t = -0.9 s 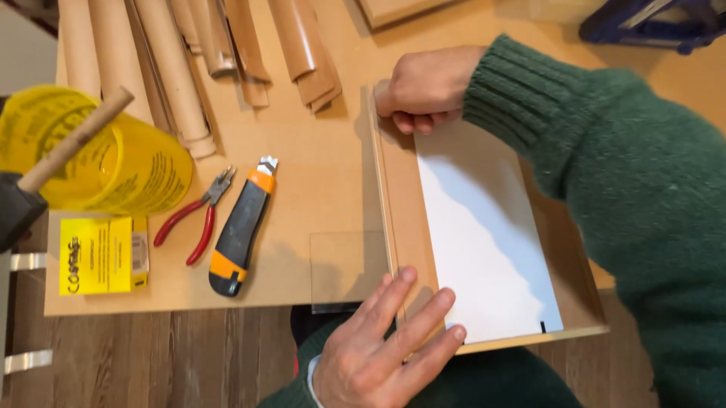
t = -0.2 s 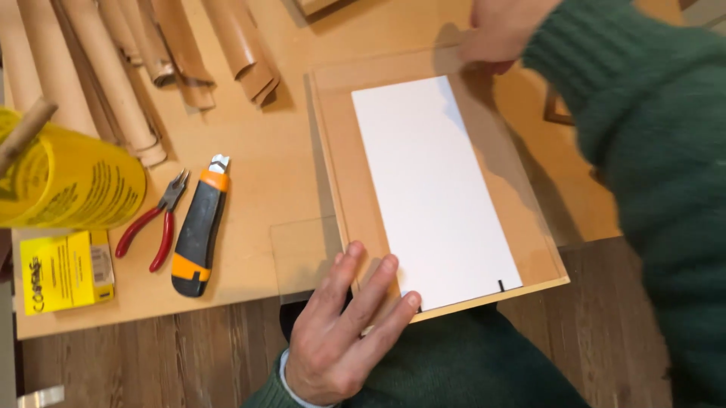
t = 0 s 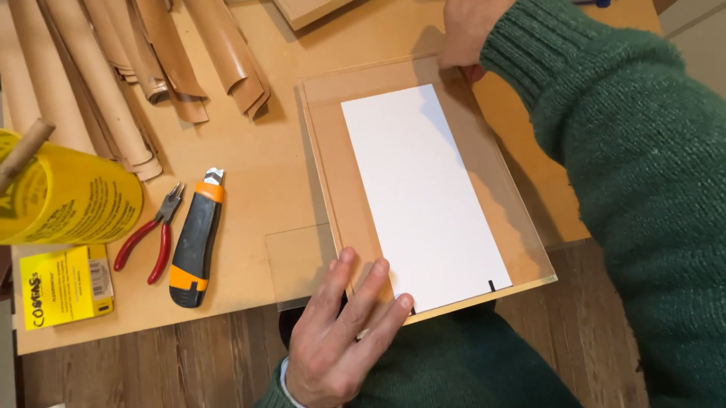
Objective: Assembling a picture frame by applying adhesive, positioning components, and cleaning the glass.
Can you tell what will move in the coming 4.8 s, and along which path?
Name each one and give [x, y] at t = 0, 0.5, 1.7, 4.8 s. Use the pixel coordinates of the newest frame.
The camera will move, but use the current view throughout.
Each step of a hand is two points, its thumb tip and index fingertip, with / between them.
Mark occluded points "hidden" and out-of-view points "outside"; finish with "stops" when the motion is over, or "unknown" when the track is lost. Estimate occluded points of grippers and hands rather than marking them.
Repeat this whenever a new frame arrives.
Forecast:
wooden picture frame with white sheet: [422, 193] [425, 196] [419, 179] [388, 112]
long clear glass pane: [302, 263] [302, 263] [421, 278] hidden
left hand: [391, 318]/[404, 292] [384, 319]/[402, 292] [353, 289]/[369, 243] [424, 221]/[388, 158]
right hand: [456, 63]/[477, 60] [514, 106]/[519, 53] [488, 304]/[490, 243] unknown

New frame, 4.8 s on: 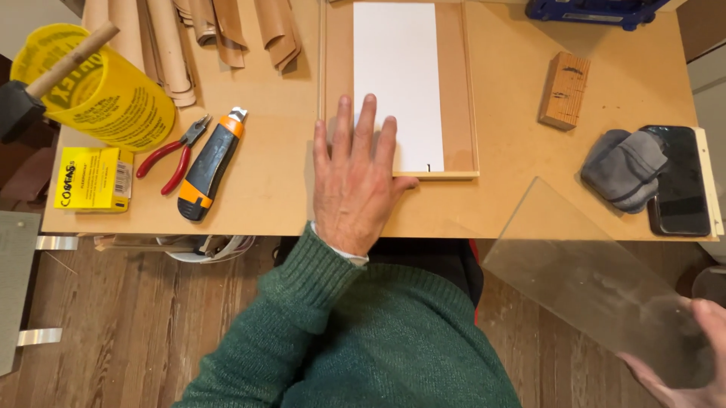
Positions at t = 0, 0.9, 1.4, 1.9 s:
long clear glass pane: hidden [372, 239] [396, 222] [404, 214]
left hand: [414, 186]/[389, 119] [321, 294]/[300, 203] [291, 265]/[281, 180] [287, 254]/[272, 173]

